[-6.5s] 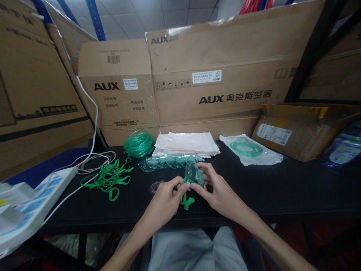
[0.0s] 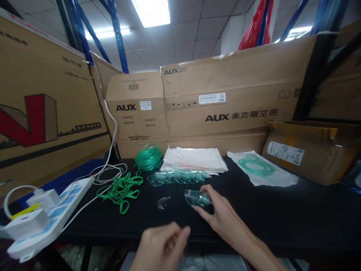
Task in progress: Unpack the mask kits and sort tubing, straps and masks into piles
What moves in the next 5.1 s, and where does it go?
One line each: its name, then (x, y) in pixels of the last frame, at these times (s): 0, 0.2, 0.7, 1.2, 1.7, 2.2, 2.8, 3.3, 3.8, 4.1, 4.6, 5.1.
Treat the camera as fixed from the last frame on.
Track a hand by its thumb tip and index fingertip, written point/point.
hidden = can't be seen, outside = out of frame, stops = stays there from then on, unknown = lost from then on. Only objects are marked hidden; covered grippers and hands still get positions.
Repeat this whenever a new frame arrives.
clear green oxygen mask: (197, 199) (200, 201) (204, 205) (208, 210) (213, 208) (211, 210) (213, 212) (212, 216) (207, 209) stops
metal nose clip: (189, 195) (191, 201) (194, 204) (198, 208) (201, 203) (200, 207) (202, 208) (202, 213) (198, 209) (198, 208) hidden hidden
left hand: (185, 233)/(181, 249) (186, 190)/(187, 207) (192, 199)/(196, 205) (196, 209)/(198, 206) (200, 213)/(202, 212) (201, 214)/(204, 212) (203, 217)/(205, 220) (203, 219)/(207, 208) (200, 218)/(201, 202) (201, 216)/(201, 201) (175, 204)/(172, 201) (173, 206)/(176, 194)
right hand: (197, 206)/(199, 197) (203, 208)/(199, 193) (202, 208)/(198, 193) (202, 210)/(198, 206) (204, 206)/(200, 205) (204, 207)/(195, 201) (206, 206)/(198, 204) (206, 204)/(207, 206) (204, 212)/(201, 200) (204, 209)/(202, 203) (205, 205)/(204, 200) (205, 205)/(203, 199)

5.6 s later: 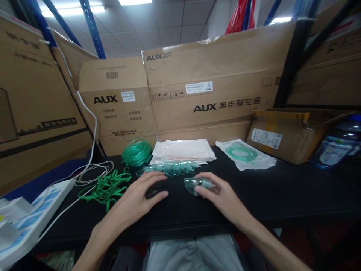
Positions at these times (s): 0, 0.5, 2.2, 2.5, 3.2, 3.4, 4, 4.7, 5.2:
clear green oxygen mask: (198, 185) (196, 163) hidden hidden hidden hidden hidden hidden hidden
white and clear packaging pouch: (245, 154) (245, 154) hidden hidden (179, 139) (178, 139) (178, 136) (191, 140) (173, 134)
coiled green tubing: (241, 152) (241, 152) hidden hidden (177, 138) (177, 138) (177, 136) (190, 141) (214, 140)
left hand: (167, 192)/(169, 179) (185, 168)/(187, 162) (185, 154)/(188, 153) (193, 139)/(196, 144) (171, 134)/(171, 135) (173, 135)/(173, 135) (173, 134)/(173, 133) (182, 138)/(186, 139) (159, 137)/(168, 135)
right hand: (197, 187)/(196, 180) (195, 163)/(196, 158) unknown

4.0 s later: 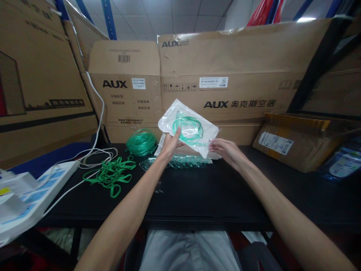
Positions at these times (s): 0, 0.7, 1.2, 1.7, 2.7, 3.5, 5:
white and clear packaging pouch: (188, 129) (201, 135) (181, 127) (188, 144) (191, 145) (196, 143) (196, 143)
coiled green tubing: (187, 129) (200, 135) (223, 137) (239, 131) (233, 185) (212, 193) (209, 194)
clear green oxygen mask: hidden hidden (213, 135) (232, 127) (216, 177) (197, 190) (186, 185)
green elastic strap: hidden hidden hidden (247, 125) (233, 164) (211, 176) (202, 178)
left hand: (182, 126)/(181, 126) (191, 131)/(195, 133) (166, 129)/(175, 127) (187, 134)/(186, 149) (205, 149)/(196, 142) (201, 198)/(209, 181) (189, 180)/(192, 180)
right hand: (212, 143)/(212, 143) (208, 143)/(207, 141) (232, 136)/(231, 136) (249, 128)/(248, 132) (243, 172)/(245, 181) (208, 200)/(208, 201) (213, 192)/(213, 197)

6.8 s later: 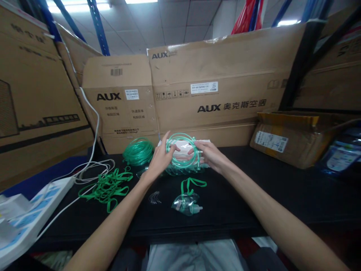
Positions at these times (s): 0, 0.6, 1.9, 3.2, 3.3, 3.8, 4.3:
coiled green tubing: (182, 151) (180, 153) (176, 142) (142, 148) (142, 148) hidden hidden
clear green oxygen mask: (186, 204) (186, 204) (186, 204) (186, 204) (186, 204) (203, 187) (215, 179)
left hand: (176, 145)/(172, 131) (170, 142)/(171, 140) (171, 144)/(174, 145) (173, 165)/(171, 170) (184, 190)/(183, 183) (200, 190)/(200, 175) (179, 189)/(181, 178)
right hand: (192, 141)/(190, 148) (190, 144)/(186, 153) (186, 155)/(188, 147) (192, 181)/(187, 177) (193, 201)/(189, 184) (199, 193)/(195, 179) (218, 173)/(213, 176)

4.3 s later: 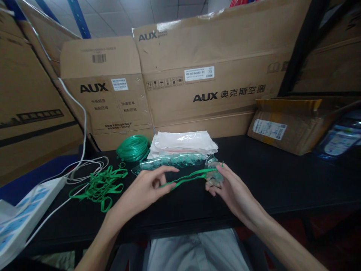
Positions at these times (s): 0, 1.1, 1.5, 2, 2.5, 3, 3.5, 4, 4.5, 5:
clear green oxygen mask: (214, 172) (211, 188) (209, 192) (208, 195) (215, 186) (208, 193) (210, 192) (215, 189) (213, 189) (209, 190)
green elastic strap: (189, 178) (195, 192) (190, 192) (175, 179) (191, 184) (190, 189) (193, 195) (178, 180) (109, 182) hidden
left hand: (176, 185)/(178, 174) (194, 192)/(193, 197) (196, 194)/(196, 193) (195, 196)/(197, 200) (193, 188)/(192, 190) (197, 197)/(198, 197) (194, 205)/(193, 212) (174, 182)/(175, 182) (104, 168)/(105, 167) (144, 169)/(144, 174)
right hand: (216, 166)/(211, 169) (206, 196)/(204, 180) (204, 198)/(201, 181) (205, 203)/(199, 186) (209, 188)/(210, 172) (204, 194)/(199, 181) (206, 187)/(201, 184) (206, 184)/(207, 177) (206, 185)/(204, 178) (195, 197)/(205, 174)

